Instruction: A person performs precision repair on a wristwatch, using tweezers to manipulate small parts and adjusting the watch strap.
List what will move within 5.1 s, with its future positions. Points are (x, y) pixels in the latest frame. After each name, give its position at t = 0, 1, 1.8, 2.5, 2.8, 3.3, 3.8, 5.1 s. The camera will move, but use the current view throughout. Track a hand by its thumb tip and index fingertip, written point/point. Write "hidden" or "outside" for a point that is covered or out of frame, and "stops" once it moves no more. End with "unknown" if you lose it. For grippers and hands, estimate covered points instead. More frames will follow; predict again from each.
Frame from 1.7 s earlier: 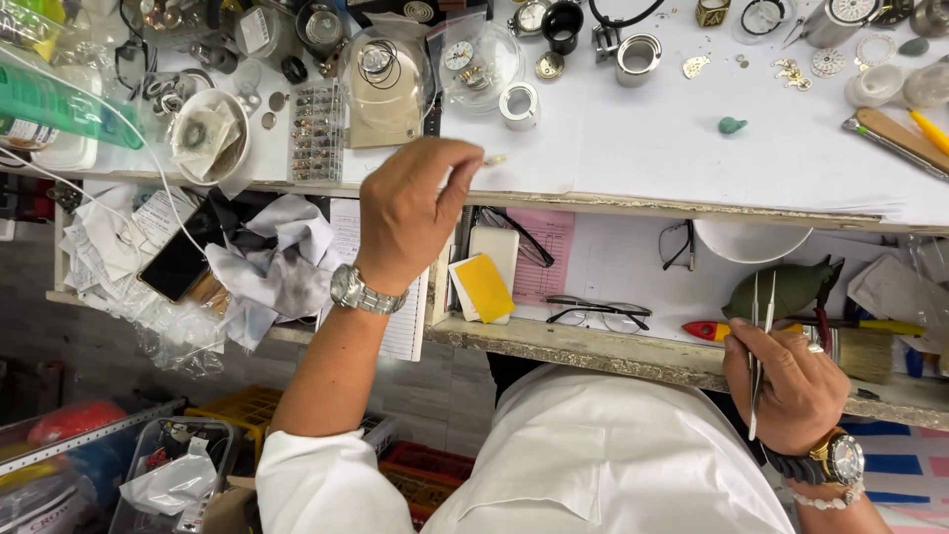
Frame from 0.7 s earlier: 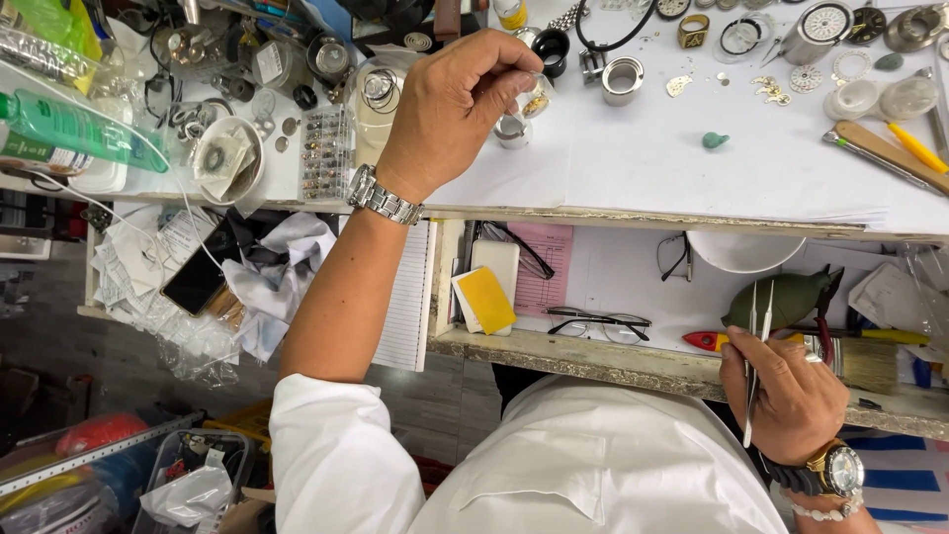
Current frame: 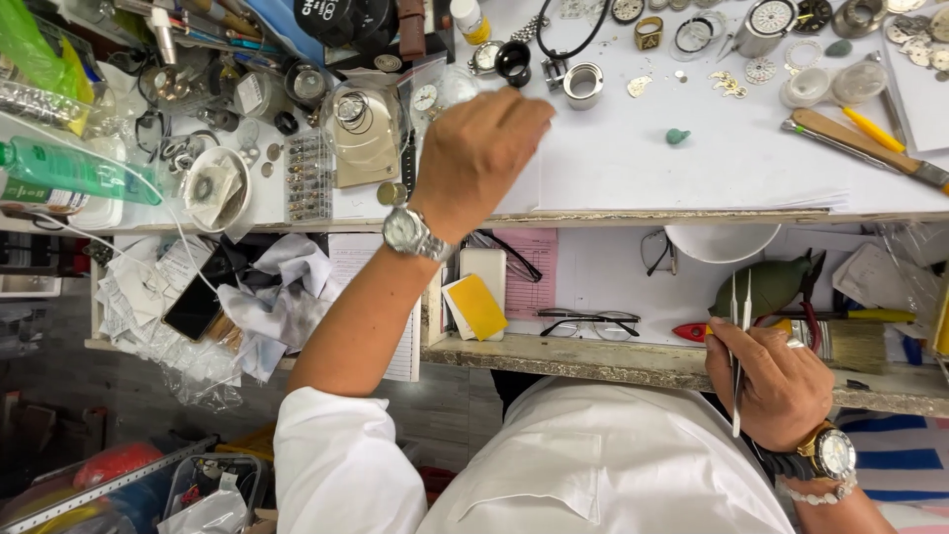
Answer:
metal tweezers: (738, 344) (781, 153) (784, 153) (836, 159) stops
left hand: (543, 110)/(546, 117) (574, 251)/(561, 231) (648, 307)/(642, 291) (722, 149)/(716, 143) (732, 226)/(740, 208) (616, 476)/(712, 395) (693, 420)/(746, 368) (543, 150)/(528, 95)
right hand: (711, 337)/(714, 325) (772, 173)/(798, 144) (818, 173)/(823, 168) (830, 199)/(839, 189) (754, 259)/(769, 224) (622, 404)/(628, 323) (633, 453)/(623, 413) (557, 233)/(563, 167)

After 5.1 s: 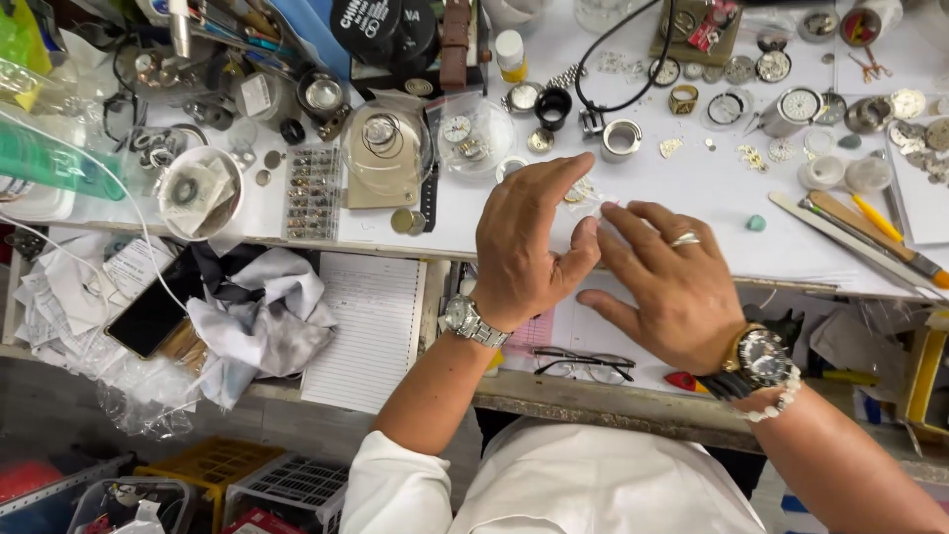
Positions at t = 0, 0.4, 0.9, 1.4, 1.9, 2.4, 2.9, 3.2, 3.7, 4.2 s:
small zip bag with watch movement: (584, 194) (600, 203) (652, 233) (573, 219) (549, 211) (549, 198) (579, 204) (603, 202) (630, 163) (599, 54)
left hand: (588, 217)/(584, 164) (572, 213)/(571, 200) (564, 219)/(567, 205) (460, 238)/(439, 228) (491, 253)/(476, 248) (501, 256)/(483, 249) (498, 20)/outside (517, 24)/outside outside (518, 6)/outside
right hand: (583, 293)/(595, 230) (594, 276)/(609, 229) (645, 263)/(638, 249) (582, 211)/(579, 184) (552, 191)/(539, 181) (559, 184)/(550, 184) (595, 203)/(585, 196) (624, 203)/(614, 199) (655, 167)/(643, 155) (611, 27)/(598, 18)

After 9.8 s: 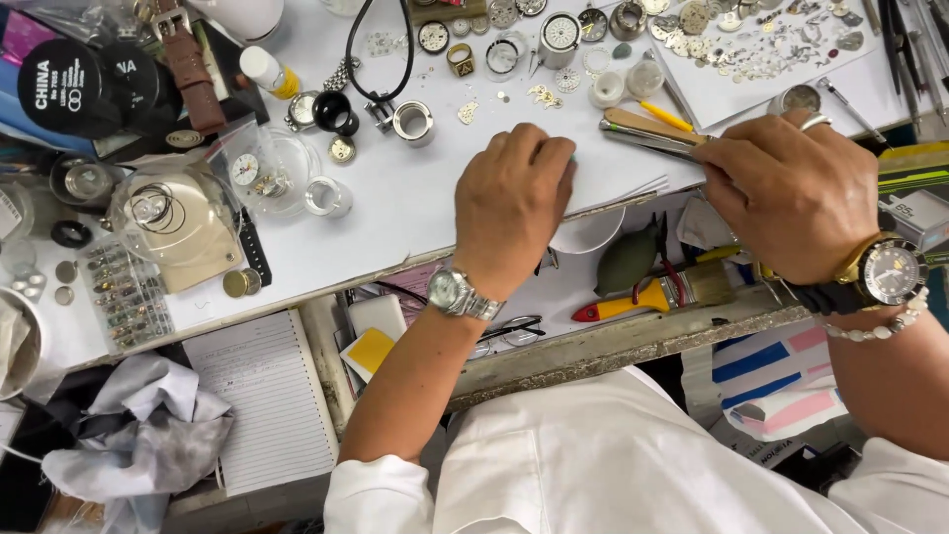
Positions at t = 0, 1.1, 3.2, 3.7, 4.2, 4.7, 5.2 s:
metal tweezers: (675, 142) (697, 144) stops
teal putty lump: (572, 157) (369, 240) (388, 194) stops
gold bangle wristwatch: hidden hidden hidden (551, 277) (534, 310) (530, 336) (513, 314)
left hand: (567, 157)/(561, 159) (366, 249)/(356, 236) outside (544, 323)/(546, 325) (520, 314)/(521, 288) (512, 326)/(519, 303) (497, 298)/(502, 283)
right hand: (696, 153)/(701, 150) (419, 316)/(407, 198) (582, 349)/(580, 333) (572, 276)/(563, 260) (546, 316)/(551, 282) (554, 334)/(561, 306) (532, 315)/(537, 314)

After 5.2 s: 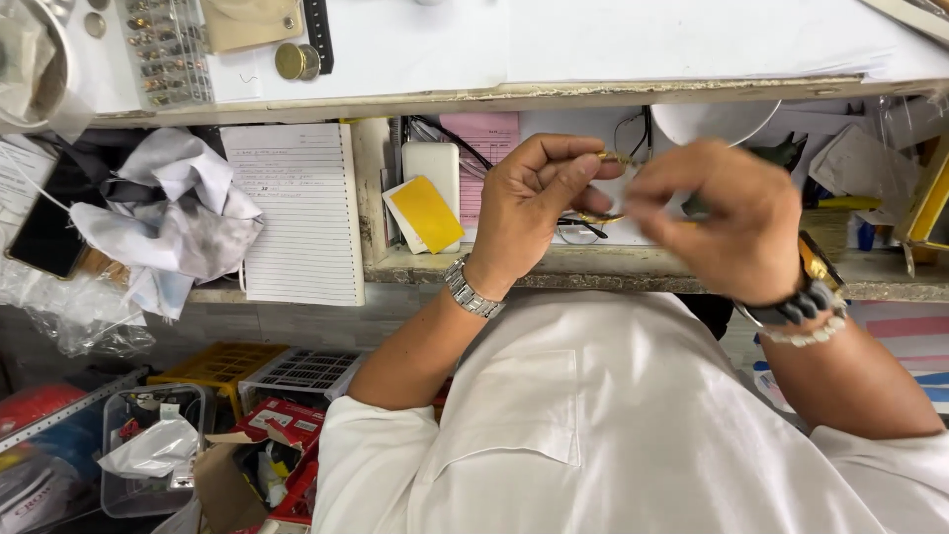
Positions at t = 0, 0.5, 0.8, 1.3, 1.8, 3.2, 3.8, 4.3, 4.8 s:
gold bangle wristwatch: (601, 190) (619, 172) (616, 169) (613, 185) (587, 222) (605, 185) (602, 187) (603, 177) (596, 173)
left hand: (589, 165)/(598, 149) (581, 145)/(589, 128) (580, 144)/(589, 128) (595, 169)/(596, 140) (598, 211)/(616, 160) (598, 188)/(602, 159) (577, 150)/(582, 136) (564, 159)/(575, 138) (555, 179)/(576, 155)
right hand: (625, 196)/(634, 194) (654, 145)/(646, 138) (653, 138)/(641, 131) (610, 198)/(630, 149) (638, 206)/(620, 194) (633, 184)/(642, 161) (636, 178)/(643, 161) (660, 190)/(673, 178) (671, 170)/(698, 158)

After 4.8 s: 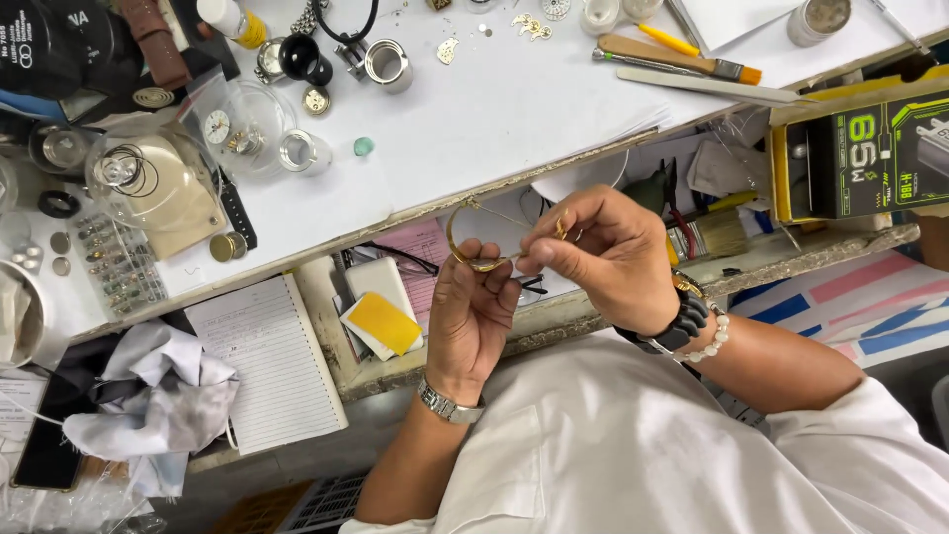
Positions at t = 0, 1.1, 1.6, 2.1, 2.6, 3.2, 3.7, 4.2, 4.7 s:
gold bangle wristwatch: (486, 260) (441, 247) (445, 231) (456, 219) (462, 225) (477, 231) (471, 219) (465, 213) (430, 264)
precision screwdriver with green band: (647, 64) (614, 70) (560, 285) (537, 239) (547, 238) (536, 276) (542, 268) (521, 241) (502, 208)
small silver watch case back: hidden (431, 252) (437, 235) (448, 223) (454, 228) (472, 233) (463, 231) (453, 228) (442, 226)
left hand: (464, 269)/(476, 244) (421, 255)/(432, 223) (426, 237)/(434, 206) (442, 226)/(447, 195) (450, 232)/(456, 202) (460, 232)/(471, 210) (447, 222)/(446, 198) (467, 232)/(462, 202) (411, 277)/(411, 253)
right hand: (528, 248)/(546, 231) (603, 71)/(606, 58) (536, 289)/(525, 268) (507, 238)/(504, 226) (518, 238)/(513, 228) (504, 267)/(497, 259) (516, 263)/(515, 254) (488, 236)/(478, 227) (470, 206)/(469, 212)

